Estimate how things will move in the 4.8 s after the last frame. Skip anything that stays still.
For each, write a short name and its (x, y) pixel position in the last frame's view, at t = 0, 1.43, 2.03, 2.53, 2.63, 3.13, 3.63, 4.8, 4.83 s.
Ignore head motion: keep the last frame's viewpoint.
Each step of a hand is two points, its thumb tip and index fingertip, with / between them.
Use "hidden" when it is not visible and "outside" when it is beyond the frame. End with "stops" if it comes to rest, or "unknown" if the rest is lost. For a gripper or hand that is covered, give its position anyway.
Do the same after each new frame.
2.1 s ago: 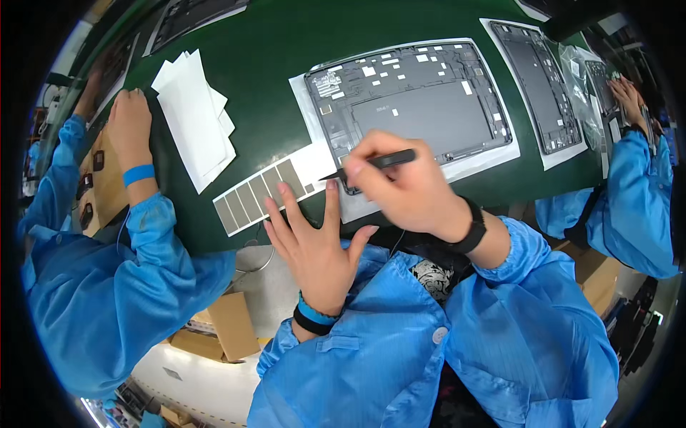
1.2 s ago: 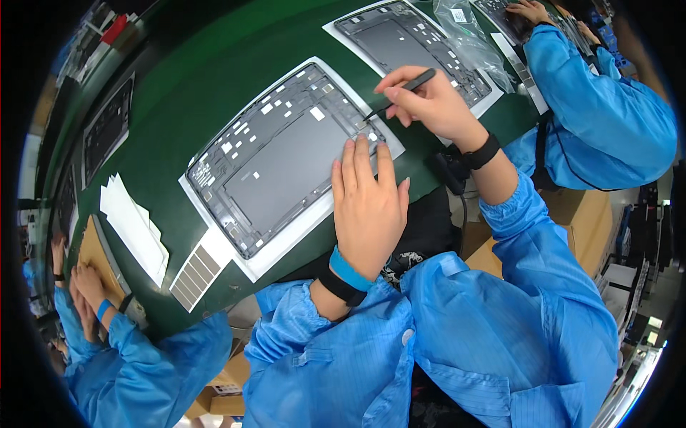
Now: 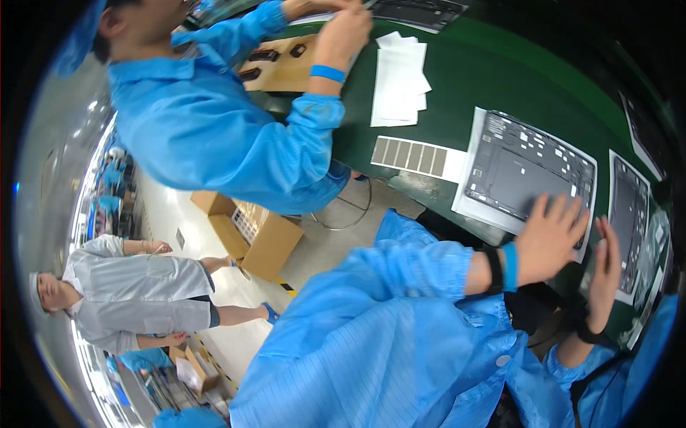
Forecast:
black tweezers: hidden (577, 226) (593, 256) (603, 279) (609, 280) (640, 265) hidden (501, 159) (496, 158)
gray tablet housing on white sheet: (530, 180) (504, 43) (526, 35) (362, 2) stops
gray tablet housing on white sheet: (629, 227) (629, 227) (629, 227) (609, 212) (608, 208) (595, 208) (545, 194) (549, 190) (549, 190)
white strip of gray stickers: (418, 159) (418, 159) (418, 159) (418, 159) (418, 159) (418, 159) (418, 159) (430, 137) (431, 138)
clear plastic bag: (656, 251) (656, 251) (656, 251) (656, 251) (656, 251) (651, 225) (650, 229) stops
left hand: (567, 246)/(574, 208) (451, 28)/(462, 21) (531, 45)/(527, 35) (607, 141)/(600, 115) (608, 138)/(603, 115) (565, 123)/(554, 124) (470, 154)/(463, 150) (434, 183)/(445, 157) (429, 178)/(438, 152)
right hand: (602, 245)/(606, 223) (563, 252)/(578, 234) (572, 259)/(582, 237) (581, 276)/(598, 276) (584, 277)/(599, 277) (631, 257)/(647, 253) (641, 284)/(655, 275) (501, 154)/(497, 150) (492, 151)/(489, 150)

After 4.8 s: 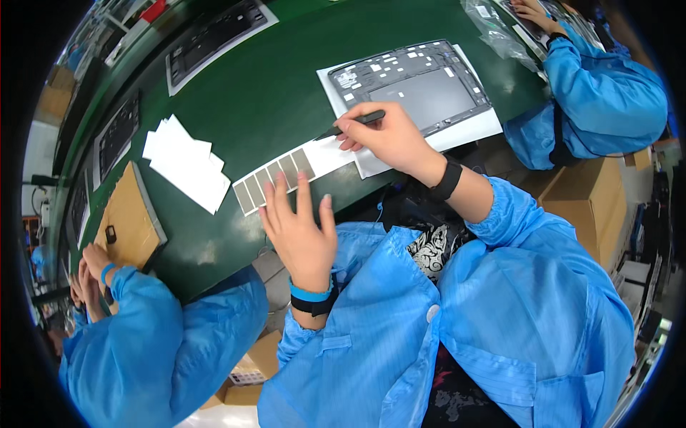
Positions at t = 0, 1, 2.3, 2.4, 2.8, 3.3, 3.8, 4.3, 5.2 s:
black tweezers: (352, 124) (343, 114) (400, 128) (397, 137) (399, 142) (398, 140) (399, 131) (402, 131) (331, 145)
white strip of gray stickers: (292, 173) (285, 187) stops
left hand: (324, 199)/(306, 174) (337, 196)/(315, 181) (370, 168)/(347, 145) (370, 169)/(349, 145) (370, 171)/(350, 144) (371, 171)/(352, 144) (372, 169)/(352, 144) (373, 168)/(352, 143) (356, 199)/(316, 174)
right hand: (345, 123)/(339, 124) (340, 107)/(328, 115) (392, 126)/(385, 125) (391, 133)/(386, 129) (391, 141)/(388, 132) (391, 139)/(389, 131) (392, 127)/(383, 125) (395, 127)/(386, 127) (321, 146)/(320, 150)

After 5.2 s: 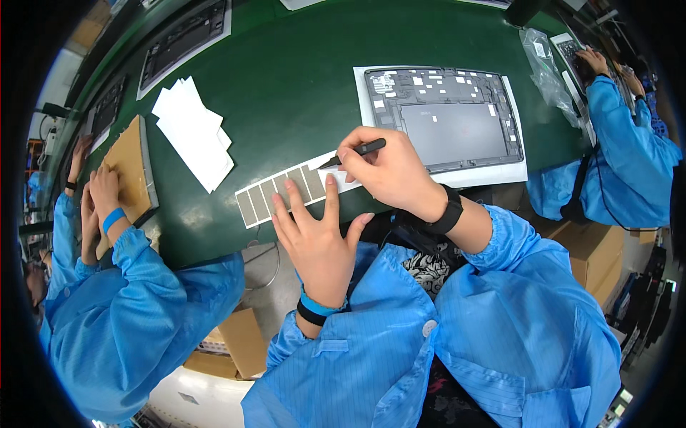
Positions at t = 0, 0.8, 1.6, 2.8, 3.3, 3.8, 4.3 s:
black tweezers: (353, 154) (429, 88) (413, 95) (358, 148) (538, 139) (533, 146) (553, 131)
left hand: (363, 214)/(329, 179) (379, 142)/(364, 113) (378, 144)/(369, 112) (362, 212)/(331, 180) (503, 171)/(503, 142) (499, 173)/(500, 141) (508, 175)/(506, 139)
right hand: (342, 154)/(339, 156) (427, 78)/(416, 81) (406, 91)/(398, 95) (352, 137)/(341, 140) (539, 131)/(529, 131) (531, 141)/(522, 140) (556, 129)/(543, 124)

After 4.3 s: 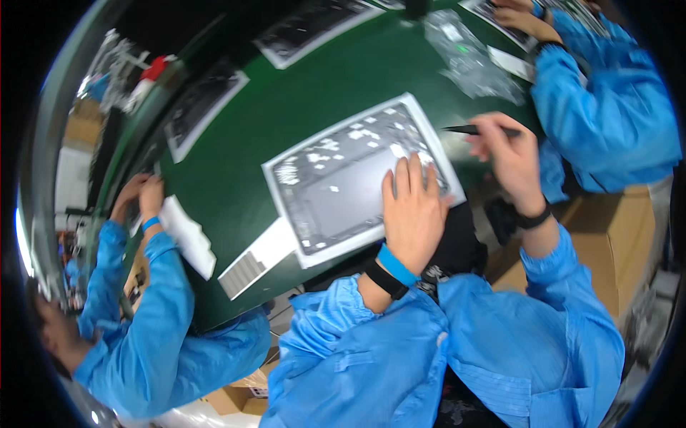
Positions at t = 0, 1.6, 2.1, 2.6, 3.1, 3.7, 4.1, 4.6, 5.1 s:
black tweezers: (480, 131) (294, 103) (330, 104) (375, 108) (425, 116) (383, 154) (345, 190) (304, 203) (303, 206)
gray tablet housing on white sheet: (359, 180) (246, 122) (212, 107) (170, 161) stops
gray tablet housing on white sheet: (316, 27) (238, 89) (120, 123) (324, 174) (363, 182) (357, 165) stops
white strip of gray stickers: (257, 259) (257, 259) (257, 259) (257, 259) (257, 231) (267, 242) (264, 236) (249, 243) (249, 243)
left hand: (444, 198)/(428, 164) (201, 125)/(201, 128) (73, 181)/(78, 178) (248, 242)/(247, 229) (313, 260)/(290, 238) (301, 247)/(274, 227) (300, 249)/(275, 227) (299, 251)/(279, 231) (303, 252)/(281, 231)
right hand: (480, 127)/(468, 127) (306, 129)/(302, 110) (246, 106)/(252, 97) (384, 67)/(367, 75) (418, 137)/(410, 109) (426, 113)/(425, 79) (333, 182)/(321, 187) (293, 205)/(296, 204) (288, 208)/(285, 206)

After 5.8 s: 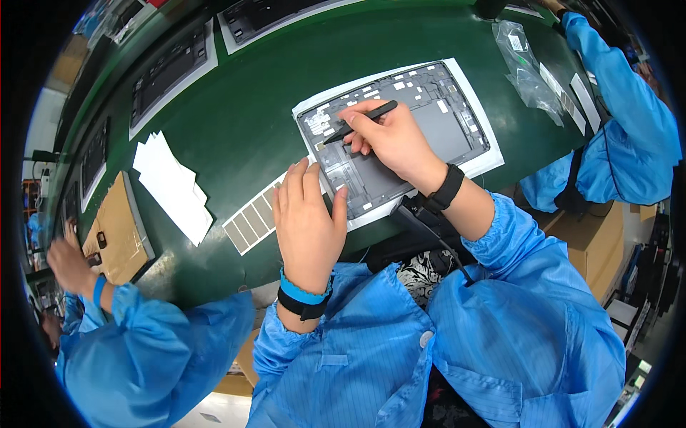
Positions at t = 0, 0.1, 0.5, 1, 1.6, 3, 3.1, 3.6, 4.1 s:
black tweezers: (359, 122) (359, 123) (356, 119) (316, 184) (367, 156) (307, 154) (304, 159) (511, 119) (500, 116)
left hand: (337, 188)/(316, 166) (337, 188)/(315, 166) (344, 178)/(318, 148) (336, 245)/(307, 207) (342, 241)/(307, 204) (339, 230)/(303, 198) (338, 232)/(303, 201) (428, 199)/(417, 169) (473, 176)/(467, 143)
right hand: (347, 116)/(340, 119) (347, 116)/(337, 116) (341, 114)/(336, 119) (326, 163)/(334, 174) (353, 151)/(341, 147) (295, 158)/(299, 163) (292, 165)/(293, 166) (506, 109)/(494, 108) (494, 113)/(484, 113)

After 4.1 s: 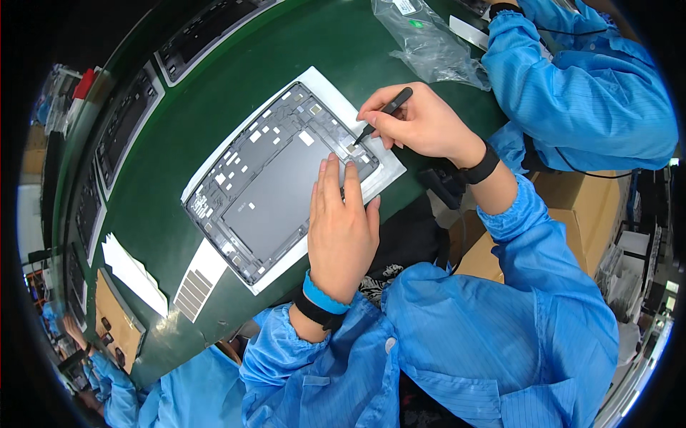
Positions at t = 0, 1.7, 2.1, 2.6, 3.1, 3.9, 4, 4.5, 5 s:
black tweezers: (383, 117) (174, 132) (179, 135) hidden hidden (337, 113) (334, 117) (367, 76) (213, 240)
gray tablet housing on white sheet: (88, 209) (147, 174) (146, 178) (132, 180) (128, 106) (98, 168) stops
gray tablet housing on white sheet: (284, 182) (146, 175) (146, 177) (130, 181) (126, 107) (98, 168) stops
gray tablet housing on white sheet: (126, 123) (126, 123) (131, 134) (52, 175) (75, 213) (274, 201) (272, 200) (254, 208) (254, 208)
left hand: (371, 198)/(350, 165) (122, 210)/(121, 211) (109, 181)/(109, 185) unknown
right hand: (370, 118)/(362, 121) (201, 153)/(187, 142) (203, 160)/(189, 149) (157, 149)/(154, 151) (140, 123)/(142, 122) (326, 134)/(316, 106) (326, 139)/(309, 107) (333, 104)/(319, 78) (204, 248)/(210, 246)

